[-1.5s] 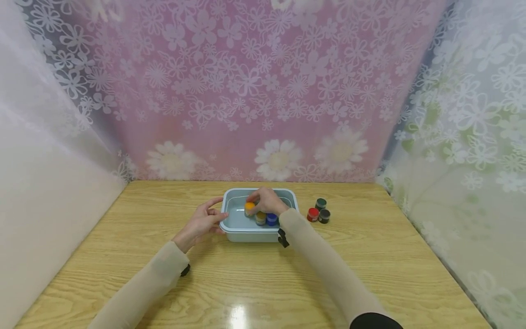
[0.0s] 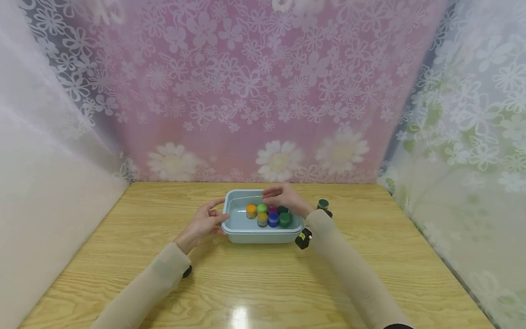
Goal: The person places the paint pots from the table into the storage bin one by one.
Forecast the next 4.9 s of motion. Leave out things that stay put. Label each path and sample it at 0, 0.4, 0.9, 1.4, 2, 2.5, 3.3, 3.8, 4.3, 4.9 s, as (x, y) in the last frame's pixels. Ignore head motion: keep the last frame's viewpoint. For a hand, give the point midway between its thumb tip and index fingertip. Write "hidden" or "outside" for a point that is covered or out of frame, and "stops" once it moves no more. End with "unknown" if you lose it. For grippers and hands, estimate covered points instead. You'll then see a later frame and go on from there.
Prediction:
red paint pot: (315, 215) (315, 215) (315, 215) (315, 215) (315, 215) (315, 215) (312, 205) (305, 202) (297, 199) (277, 201)
right hand: (268, 197) (274, 195) (299, 191) (317, 195) (319, 208) (318, 213) (315, 203) (306, 200) (297, 198) (278, 199)

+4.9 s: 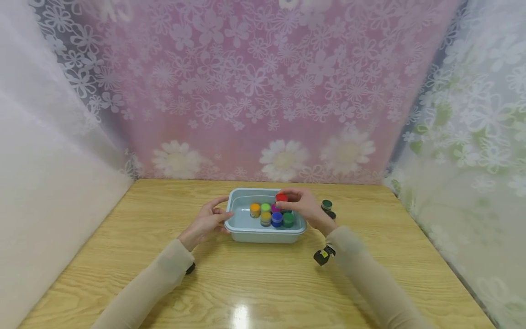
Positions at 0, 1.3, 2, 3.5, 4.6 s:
red paint pot: (281, 201) (255, 213) (256, 218) stops
right hand: (282, 199) (256, 212) (258, 217) (283, 195) (324, 196)

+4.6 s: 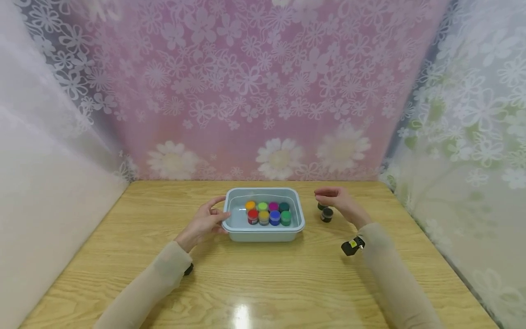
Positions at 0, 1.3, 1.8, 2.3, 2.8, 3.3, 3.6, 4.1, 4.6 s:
black paint pot: (326, 215) (326, 214) (325, 213) (320, 210) (313, 202) (295, 196) (284, 196) (262, 193) (243, 197)
right hand: (320, 194) (328, 210) (328, 210) (324, 207) (317, 200) (299, 194) (286, 193) (263, 192) (245, 195)

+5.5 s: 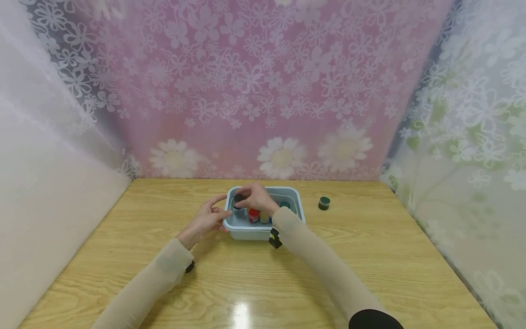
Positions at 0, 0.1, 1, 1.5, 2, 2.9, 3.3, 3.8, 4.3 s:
right hand: (241, 200) (241, 200) (245, 204) (246, 203) (246, 201) (260, 200) (271, 199) (292, 191) (318, 189)

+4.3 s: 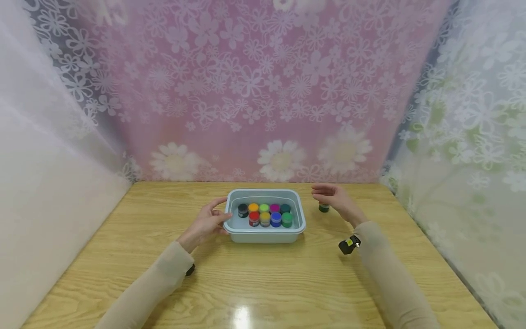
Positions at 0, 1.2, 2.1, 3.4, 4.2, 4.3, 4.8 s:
dark green paint pot: (324, 207) (324, 204) (318, 199) (273, 200) (245, 209) (244, 210) (243, 215)
right hand: (318, 191) (327, 202) (322, 197) (273, 198) (246, 207) (246, 208) (245, 214)

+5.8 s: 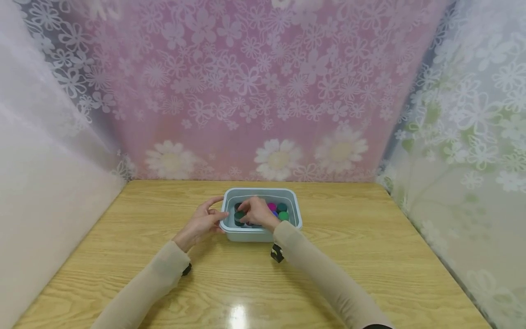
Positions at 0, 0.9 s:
right hand: (244, 215) (258, 205)

